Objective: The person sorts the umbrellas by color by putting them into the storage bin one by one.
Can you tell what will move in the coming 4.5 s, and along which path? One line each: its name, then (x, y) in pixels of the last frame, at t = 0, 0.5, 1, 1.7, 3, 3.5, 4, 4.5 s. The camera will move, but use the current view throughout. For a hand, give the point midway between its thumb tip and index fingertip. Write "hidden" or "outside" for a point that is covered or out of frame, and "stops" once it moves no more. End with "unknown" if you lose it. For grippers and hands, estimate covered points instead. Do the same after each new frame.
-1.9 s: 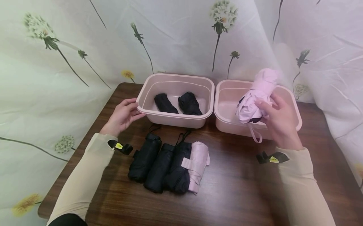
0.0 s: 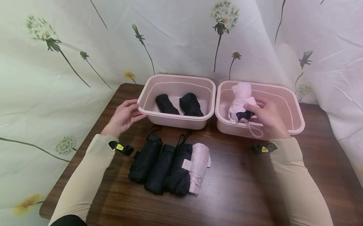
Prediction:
pink folded umbrella: (241, 103) (245, 110) stops
right hand: (240, 102) (244, 101) (245, 100) (234, 114) (191, 150) (193, 151) (195, 152) (194, 153)

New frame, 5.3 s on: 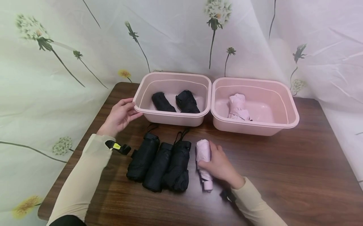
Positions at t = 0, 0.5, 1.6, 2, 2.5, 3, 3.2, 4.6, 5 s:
pink folded umbrella: (204, 164) (207, 164) (211, 160) (216, 157) (222, 149) (232, 138) (240, 132) (295, 101) (292, 101)
right hand: (197, 151) (200, 151) (204, 150) (210, 146) (217, 139) (229, 129) (238, 126) (293, 93) unknown

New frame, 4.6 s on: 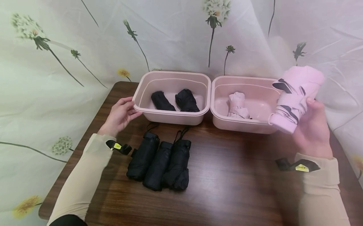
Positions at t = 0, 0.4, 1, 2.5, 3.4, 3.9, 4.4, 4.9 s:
pink folded umbrella: (295, 99) (291, 99) (287, 99) (283, 99) (252, 107) stops

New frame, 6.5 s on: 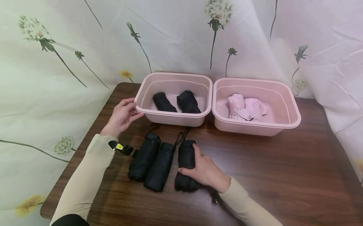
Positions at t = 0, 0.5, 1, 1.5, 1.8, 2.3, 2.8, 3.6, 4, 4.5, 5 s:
black folded umbrella: (187, 165) (189, 165) (190, 165) (194, 158) (203, 149) (219, 131) (233, 114) (225, 92) (212, 86) (196, 86) (189, 89)
right hand: (180, 155) (182, 157) (185, 158) (190, 156) (200, 147) (214, 132) (226, 117) (216, 95) (204, 92) (192, 91) (186, 92)

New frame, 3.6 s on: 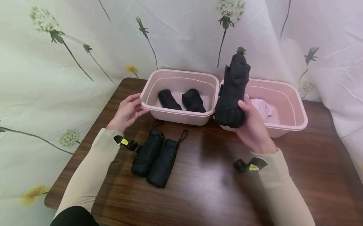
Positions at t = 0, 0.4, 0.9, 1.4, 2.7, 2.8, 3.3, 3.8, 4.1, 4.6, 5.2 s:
black folded umbrella: (233, 91) (220, 85) (203, 84) (195, 87) (176, 98) stops
black folded umbrella in sleeve: (163, 163) (163, 163) (163, 163) (163, 163) (163, 163) (163, 163) (163, 163) (163, 163) (162, 164) (163, 166) (170, 174)
right hand: (225, 93) (213, 90) (200, 88) (193, 89) (191, 98) (190, 100) (180, 121) (161, 158) (159, 164) (158, 163) (163, 168)

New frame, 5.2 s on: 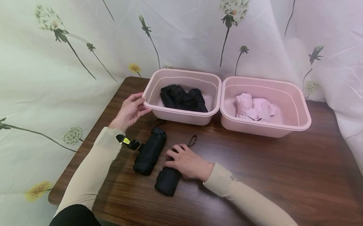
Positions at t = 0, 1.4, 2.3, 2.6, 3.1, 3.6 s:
black folded umbrella in sleeve: (171, 173) (172, 174) (173, 158) (178, 141) (197, 107) (223, 79)
right hand: (165, 167) (166, 168) (169, 153) (173, 141) (189, 115) (209, 86)

